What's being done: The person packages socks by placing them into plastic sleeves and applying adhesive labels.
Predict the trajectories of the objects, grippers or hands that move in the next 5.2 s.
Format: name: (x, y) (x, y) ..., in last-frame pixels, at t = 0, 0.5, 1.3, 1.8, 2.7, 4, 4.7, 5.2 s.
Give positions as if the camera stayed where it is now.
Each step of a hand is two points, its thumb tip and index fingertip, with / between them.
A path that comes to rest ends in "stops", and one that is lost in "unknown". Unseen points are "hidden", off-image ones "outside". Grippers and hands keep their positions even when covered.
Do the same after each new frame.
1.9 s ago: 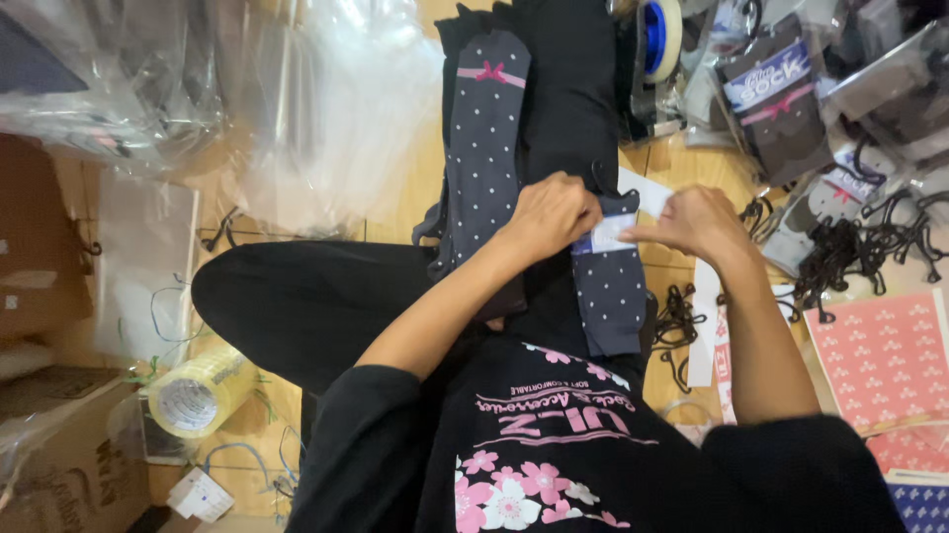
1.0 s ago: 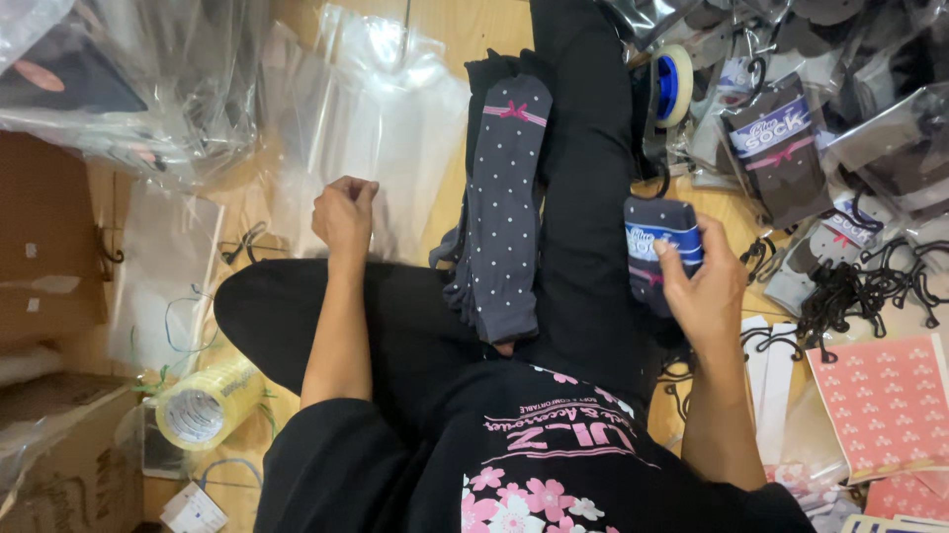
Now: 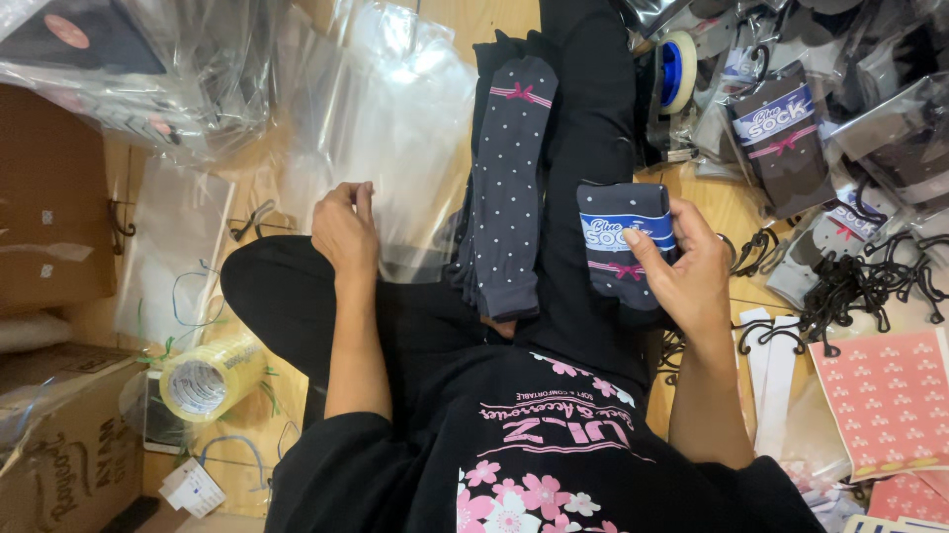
grey polka-dot sock pair with blue label: (626, 244) (597, 216) (670, 284) (673, 266) (628, 226) (624, 179) (618, 142) (654, 268)
clear plastic sleeve: (383, 185) (477, 186) (518, 175) (543, 174) (606, 98) (604, 133) (615, 127) (654, 263)
left hand: (367, 184)/(365, 194) (475, 203)/(462, 152) (495, 162)/(500, 189) (538, 197)/(542, 219) (612, 170)/(583, 124) (616, 213)/(610, 205) (665, 239)/(656, 223) (661, 390)/(655, 380)
right hand: (632, 231)/(645, 206) (613, 217)/(595, 184) (704, 251)/(698, 183) (692, 229)/(694, 167) (627, 241)/(629, 243) (626, 261)/(623, 254) (649, 235)/(695, 194) (679, 184)/(689, 181)

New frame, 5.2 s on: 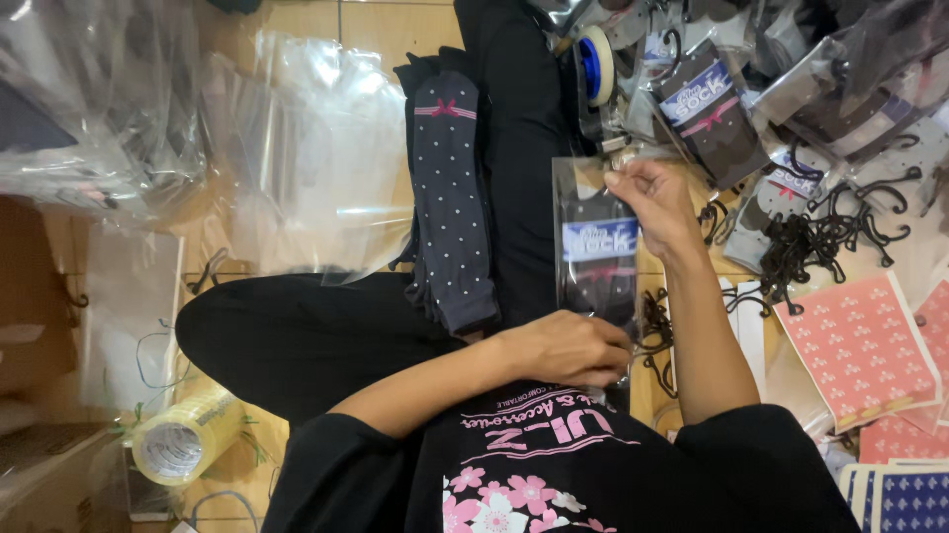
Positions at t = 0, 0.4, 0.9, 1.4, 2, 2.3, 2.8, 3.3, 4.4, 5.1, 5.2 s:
grey polka-dot sock pair with blue label: (599, 259) (591, 296) (527, 169) (588, 156) (546, 157) (547, 164) (551, 181) hidden hidden hidden hidden
clear plastic sleeve: (598, 255) (594, 304) (542, 168) (599, 140) (545, 162) (544, 168) (547, 193) hidden hidden hidden hidden
grey polka-dot sock pair: (451, 200) (451, 200) (451, 200) (451, 200) (451, 200) (451, 200) (451, 200) (451, 200) (454, 215) (452, 239) (453, 239)
left hand: (620, 379)/(614, 369) (580, 248)/(569, 228) (405, 122)/(395, 114) (557, 148)/(572, 123) (510, 198)/(503, 213) (517, 204)/(500, 220) (514, 199)/(501, 219) (472, 187)/(476, 147) (433, 188)/(443, 193) (445, 235)/(445, 217) (445, 234)/(445, 217)
right hand: (611, 175)/(621, 170) (574, 229)/(590, 221) (682, 172)/(674, 198) (652, 121)/(664, 114) (599, 137)/(615, 126) (606, 177)/(609, 182) (563, 198)/(587, 182) unknown

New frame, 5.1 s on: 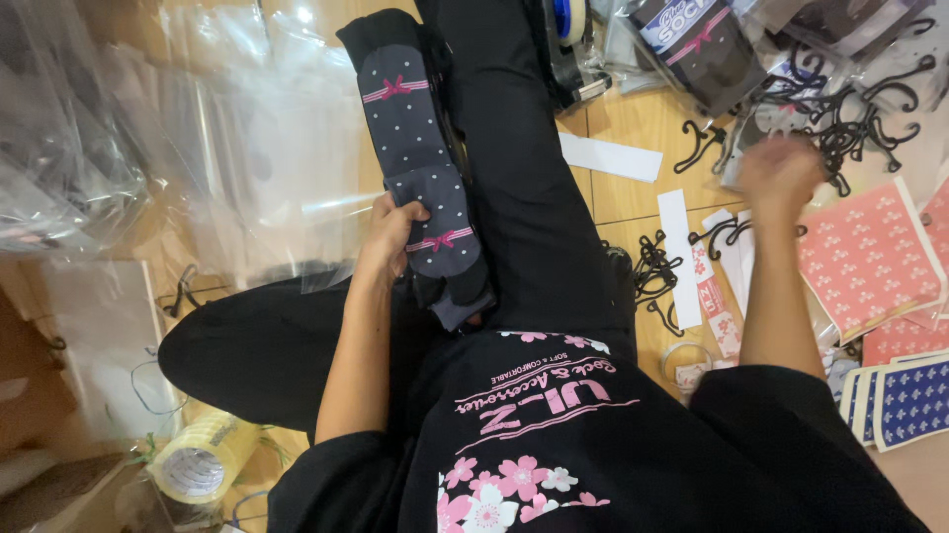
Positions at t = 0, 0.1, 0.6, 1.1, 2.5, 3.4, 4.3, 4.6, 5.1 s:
grey polka-dot sock pair: (437, 222) (438, 222) (439, 224) (442, 230) (578, 231) (553, 244) (557, 253) (563, 251) (565, 248)
blue and white label strip: hidden hidden hidden (618, 165) (618, 165) (618, 165) (599, 162) (572, 93) (607, 209)
black plastic hook: hidden hidden (690, 132) (620, 118) (500, 164) (527, 152) (526, 160) (543, 158) (544, 152)
bunch of black plastic hooks: (654, 266) (657, 264) (600, 127) (600, 127) (600, 127) (624, 117) (694, 169) stops
packaged grey socks: (694, 44) (694, 44) (694, 44) (694, 44) (673, 83) hidden hidden hidden hidden
left hand: (429, 216)/(425, 196) (429, 215)/(425, 196) (429, 212)/(425, 195) (422, 190)/(431, 193) (546, 224)/(543, 199) (541, 281)/(510, 212) (544, 218)/(489, 167) (532, 196)/(526, 185) (520, 214)/(521, 197)
right hand: (735, 161)/(750, 157) (687, 226)/(691, 217) (710, 154)/(699, 138) (630, 158)/(644, 153) (671, 95)/(704, 44) (639, 131)/(639, 113) (618, 154)/(619, 148) (641, 124)/(645, 106) (602, 196)/(596, 176)

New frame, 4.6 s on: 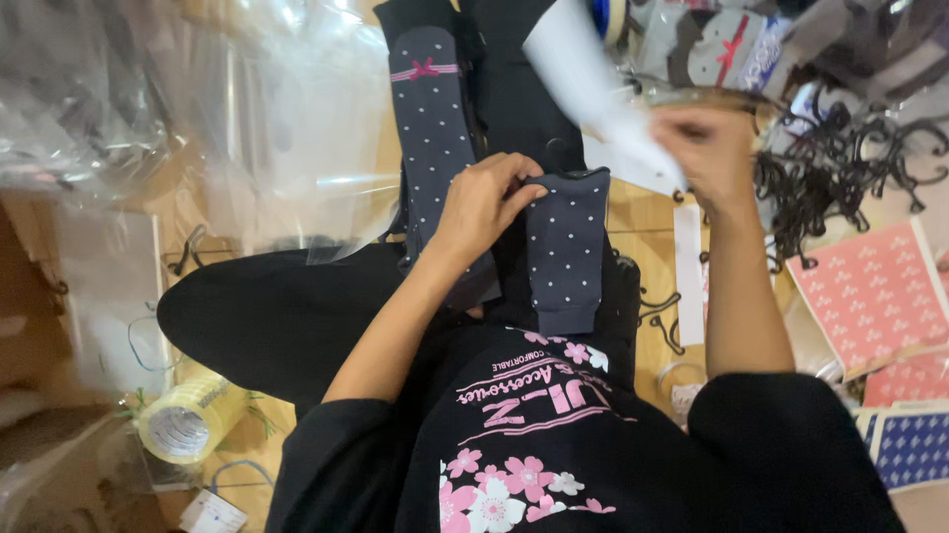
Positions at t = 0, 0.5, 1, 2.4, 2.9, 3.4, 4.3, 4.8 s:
grey polka-dot sock pair: (566, 249) (568, 245) (574, 245) (582, 234) (553, 219) (562, 208) (578, 192) (570, 183)
clear plastic sleeve: hidden hidden hidden (292, 155) (388, 171) (431, 149) (529, 56) (528, 45)
blue and white label strip: (593, 92) (615, 208) (573, 196) (565, 191) (533, 190) (544, 195) (568, 145) (563, 138)
black plastic hook: (558, 154) (559, 147) (567, 136) (561, 135) (550, 102) (523, 90) hidden hidden
left hand: (542, 191)/(537, 179) (528, 206)/(531, 190) (561, 176)/(550, 179) (358, 175)/(339, 172) (399, 181)/(381, 162) (414, 153)/(437, 182) (548, 139)/(503, 69) (564, 158)/(536, 113)
right hand: (658, 132)/(664, 115) (612, 199)/(608, 179) (586, 182)/(587, 178) (585, 200)/(618, 176) (565, 183)/(592, 108) (590, 160)/(583, 112) (575, 186)/(576, 184) (585, 239)/(599, 205)

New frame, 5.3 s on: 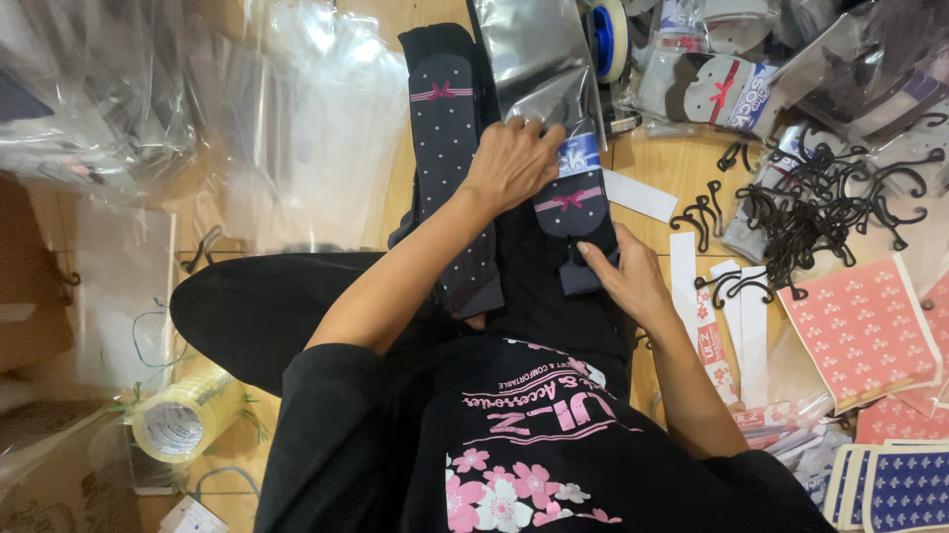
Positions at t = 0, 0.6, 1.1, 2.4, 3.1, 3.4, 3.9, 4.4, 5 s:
grey polka-dot sock pair: (574, 200) (544, 108) (601, 272) (563, 272) (522, 172) (547, 175) (619, 126) (558, 135) (544, 131)
clear plastic sleeve: (541, 74) (547, 100) (601, 272) (563, 272) (514, 162) (563, 182) (627, 125) (554, 142) (541, 142)
blue and white label strip: (575, 154) (529, 75) (594, 253) (552, 266) (481, 153) (478, 154) (525, 121) (570, 91) (563, 92)
left hand: (555, 168)/(552, 146) (581, 204)/(574, 197) (586, 199)/(576, 180) (577, 196)/(571, 188) (398, 104)/(408, 109) (476, 147)/(416, 75) (577, 161)/(591, 132) (527, 177)/(512, 193) (513, 175)/(493, 193)
right hand: (583, 242)/(593, 224) (636, 191)/(636, 171) (599, 164)/(606, 193) (613, 176)/(589, 212) (618, 171)/(603, 178) (687, 154)/(688, 197) (679, 128)/(671, 134) (609, 120)/(622, 119) (617, 147)/(621, 141)

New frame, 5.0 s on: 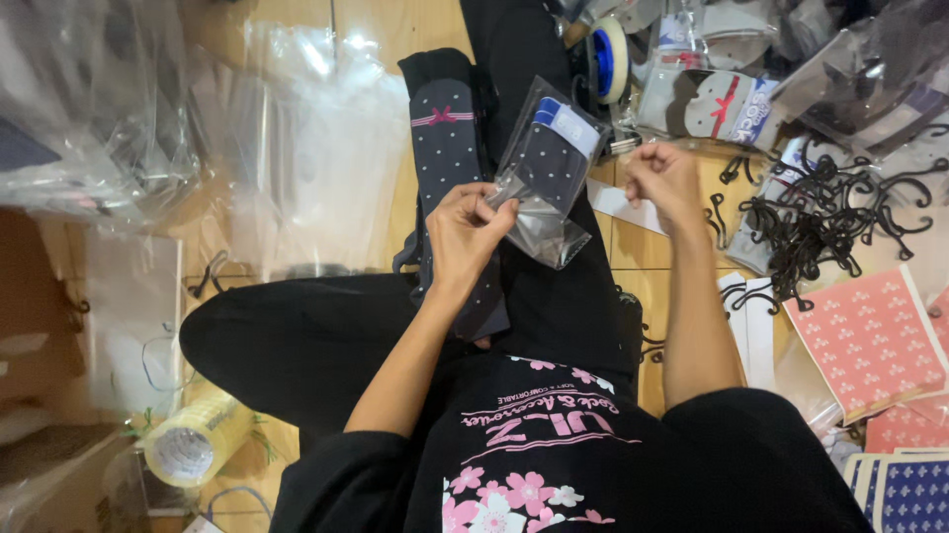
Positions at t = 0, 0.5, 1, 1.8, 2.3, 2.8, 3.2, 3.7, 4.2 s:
grey polka-dot sock pair: (448, 178) (448, 178) (448, 178) (465, 241) (473, 239) (485, 249) (492, 250) (508, 264) (580, 284)
black plastic hook: hidden hidden hidden hidden (723, 184) (507, 194) (509, 204) (513, 218) (545, 204)
left hand: (518, 206)/(499, 223) (511, 179)/(512, 200) (470, 197)/(476, 159) (464, 229)/(450, 220) (459, 202)/(459, 213) (487, 216)/(482, 227) (487, 222)/(471, 246) (498, 239)/(506, 223) (562, 267)/(548, 220)
right hand: (621, 170)/(625, 163) (567, 218)/(574, 158) outside/(649, 30) (606, 241)/(601, 226) (709, 193)/(717, 187) (497, 234)/(511, 225) (497, 182)/(493, 179) (521, 238)/(508, 183) (622, 210)/(633, 181)

